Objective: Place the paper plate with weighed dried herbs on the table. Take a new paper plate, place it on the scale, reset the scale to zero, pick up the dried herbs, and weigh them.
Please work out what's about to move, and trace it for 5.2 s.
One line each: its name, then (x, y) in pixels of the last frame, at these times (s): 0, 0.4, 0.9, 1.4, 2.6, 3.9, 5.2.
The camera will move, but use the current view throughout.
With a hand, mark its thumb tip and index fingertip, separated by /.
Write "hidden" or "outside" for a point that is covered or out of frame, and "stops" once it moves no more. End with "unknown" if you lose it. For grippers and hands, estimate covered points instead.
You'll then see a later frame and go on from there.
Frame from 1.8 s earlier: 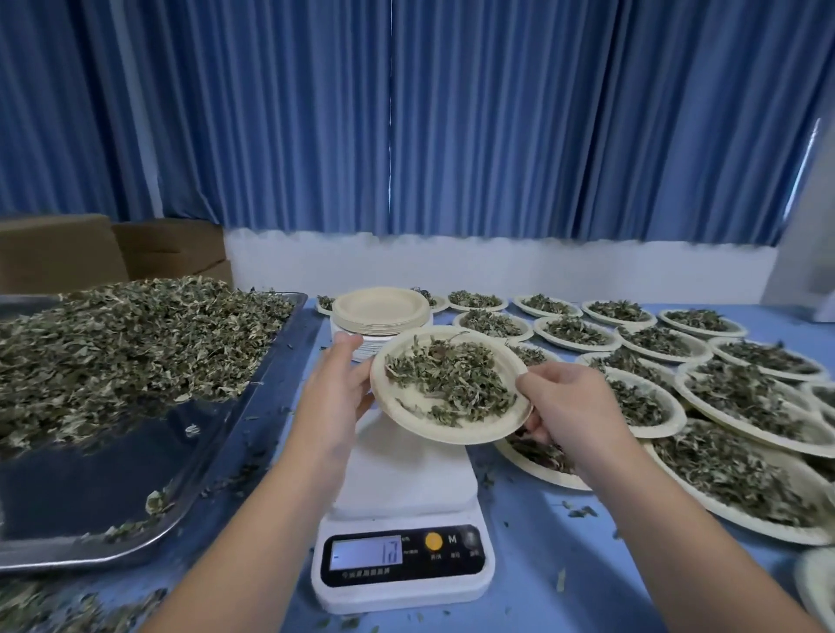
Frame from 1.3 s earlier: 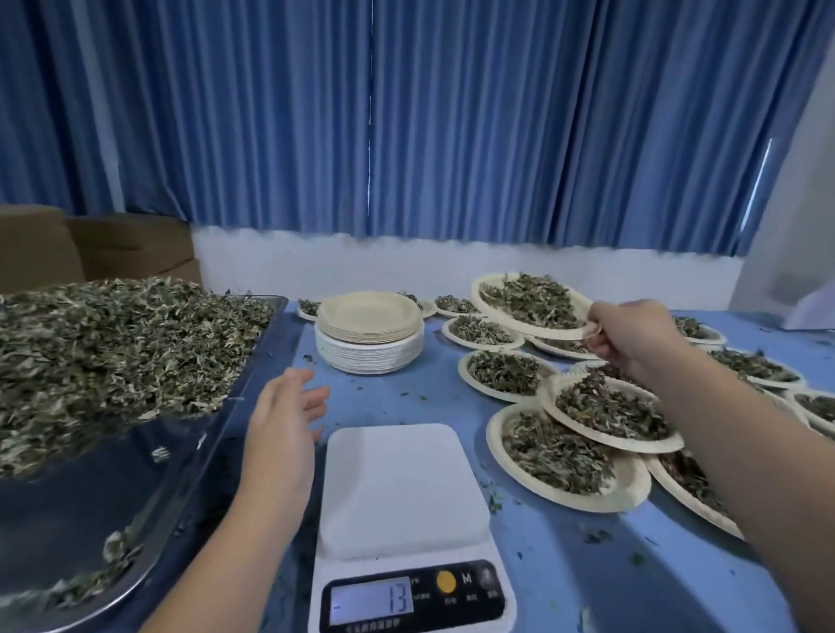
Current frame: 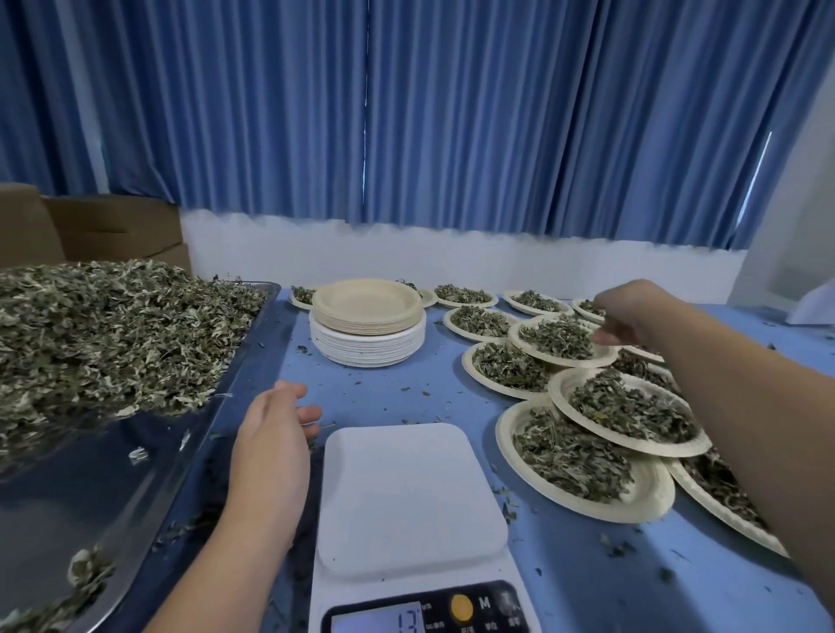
beige paper plate: (367, 301) (367, 301) (356, 300) (359, 289) (406, 485) (415, 482) (415, 482)
left hand: (282, 378)/(312, 383) (276, 379)/(300, 383) (274, 379)/(300, 389) (273, 378)/(300, 387) (268, 385)/(300, 403) (299, 379)/(317, 383) outside
right hand: (593, 311)/(600, 316) (401, 287)/(398, 288) (373, 313)/(364, 329) (376, 291)/(381, 304) (501, 512)/(461, 538) (464, 442)/(448, 446) outside

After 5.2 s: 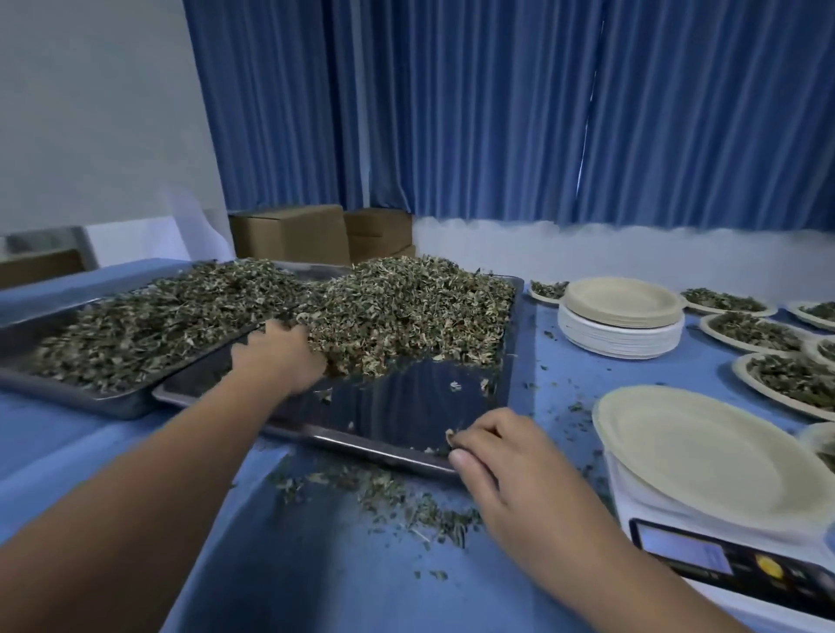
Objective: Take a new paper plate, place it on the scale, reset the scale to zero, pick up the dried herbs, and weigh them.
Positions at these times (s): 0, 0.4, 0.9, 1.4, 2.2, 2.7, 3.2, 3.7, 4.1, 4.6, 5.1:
handful of dried herbs: (294, 365) (317, 398) (346, 409) (360, 402) (419, 426) (434, 443) (440, 449) (450, 417) (463, 332) (708, 381) (706, 460)
left hand: (319, 353)/(299, 340) (357, 363)/(346, 390) (335, 362)/(317, 354) (405, 346)/(393, 360) (464, 373)/(464, 389) (496, 440)/(476, 451) (520, 451)/(475, 436) (503, 408)/(464, 435) (509, 328)/(484, 353) (782, 361)/(710, 383) (639, 382)/(590, 374)
right hand: (448, 442)/(435, 436) (439, 456)/(422, 447) (442, 461)/(427, 448) (435, 465)/(431, 461) (457, 456)/(446, 453) (496, 427)/(481, 430) (801, 380)/(761, 412) outside/(828, 404) outside/(814, 402) outside/(818, 396) outside/(822, 417)

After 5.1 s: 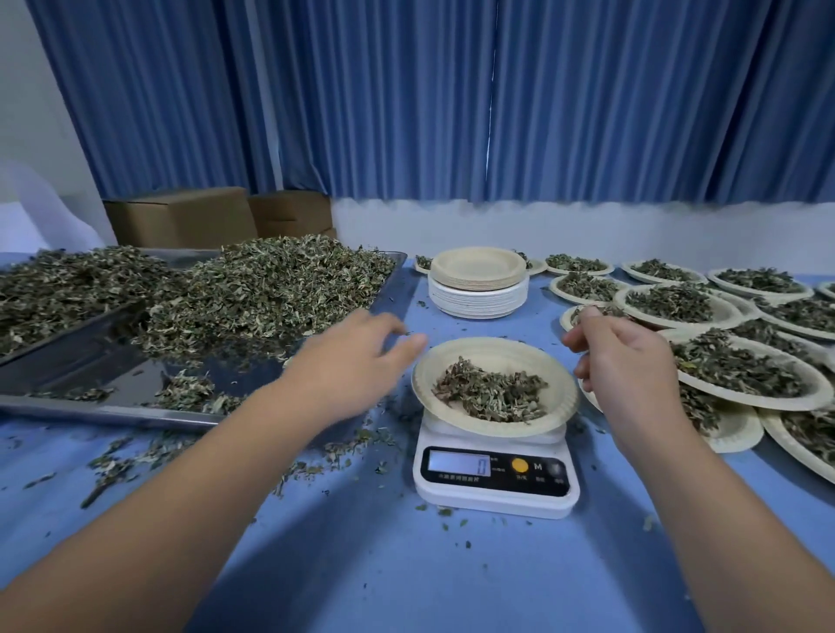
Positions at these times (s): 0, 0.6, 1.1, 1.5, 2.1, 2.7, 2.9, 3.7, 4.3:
handful of dried herbs: hidden (290, 398) (283, 400) (287, 400) (280, 396) (268, 414) (267, 415) (324, 313) (501, 339)
left hand: (427, 330)/(410, 330) (313, 324)/(303, 377) (288, 305)/(292, 355) (339, 323)/(328, 333) (339, 332)/(327, 363) (327, 387)/(277, 432) (326, 392)/(280, 428) (361, 300)/(333, 330) (520, 290)/(530, 315)
right hand: (587, 306)/(566, 345) (574, 314)/(556, 355) (582, 306)/(561, 345) (572, 309)/(554, 345) (580, 307)/(558, 340) (585, 309)/(564, 346) (587, 310)/(565, 348) (594, 306)/(573, 347) (608, 298)/(584, 338)

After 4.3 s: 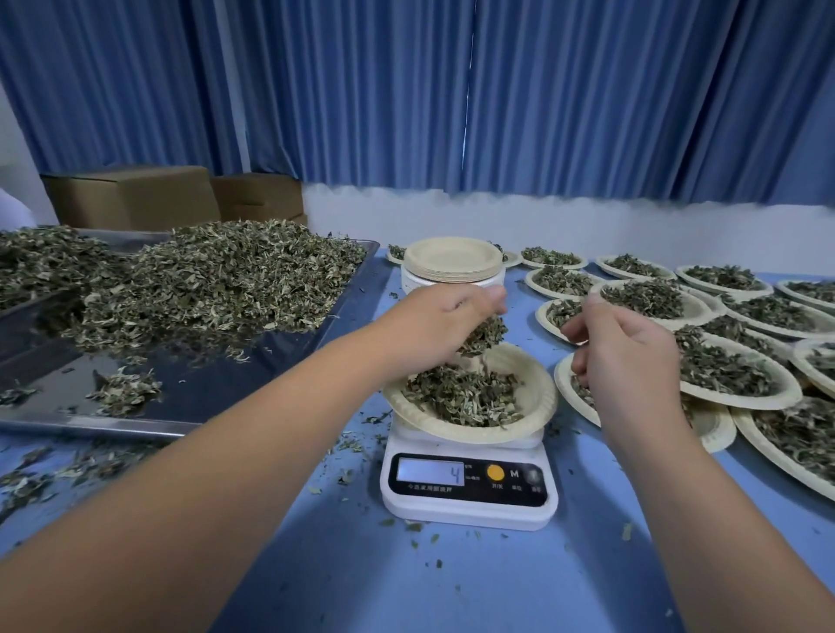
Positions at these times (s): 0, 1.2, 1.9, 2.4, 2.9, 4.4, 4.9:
handful of dried herbs: (478, 335) (465, 382) stops
pinch of dried herbs: hidden hidden hidden hidden (451, 355) (264, 305) (262, 318)
left hand: (499, 284)/(508, 310) (290, 290)/(275, 342) (387, 333)/(392, 330) (403, 324)/(410, 317) (461, 377)/(478, 338) (277, 310)/(272, 288) (271, 317)/(248, 302)
right hand: (591, 293)/(565, 336) (580, 301)/(561, 348) (554, 353)/(550, 373) (561, 358)/(559, 384) (564, 350)/(563, 376) (560, 352)/(573, 386) (562, 354)/(571, 386)

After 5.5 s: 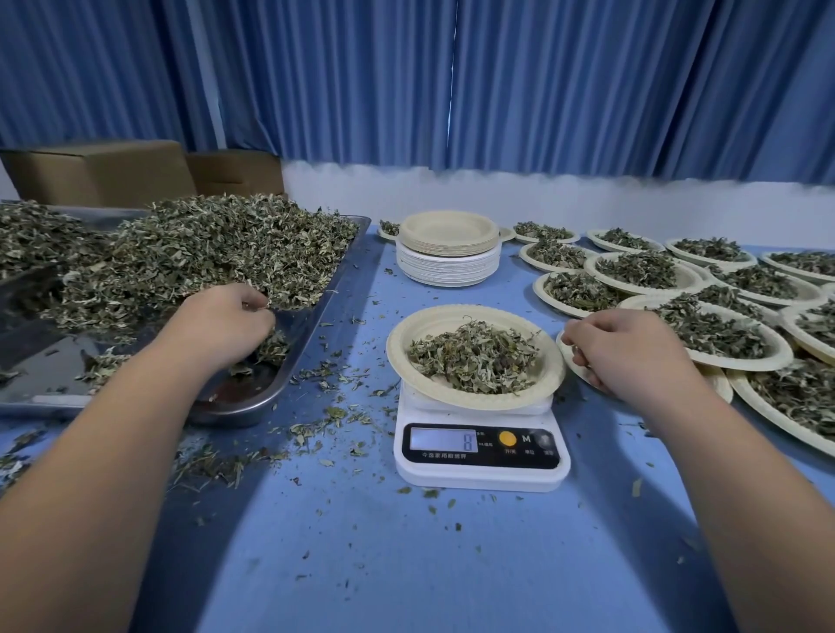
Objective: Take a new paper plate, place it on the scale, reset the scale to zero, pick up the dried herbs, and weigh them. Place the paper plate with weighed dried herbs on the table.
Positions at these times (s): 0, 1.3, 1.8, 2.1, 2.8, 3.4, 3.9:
beige paper plate: (475, 358) (479, 341) (687, 227) outside (778, 264) (783, 278) (783, 278)
handful of dried herbs: (474, 356) (479, 340) (688, 227) outside (778, 261) (779, 273) (779, 273)
left hand: (267, 307)/(269, 298) (405, 304)/(410, 293) (578, 213)/(594, 182) (670, 221)/(684, 198) (642, 245)/(653, 222) (639, 203)/(652, 179) (404, 226)/(422, 208)
right hand: (569, 323)/(576, 354) (563, 329)/(570, 359) (765, 256)/(744, 262) outside (833, 282)/(832, 269) (823, 258)/(834, 254) (570, 230)/(566, 235)

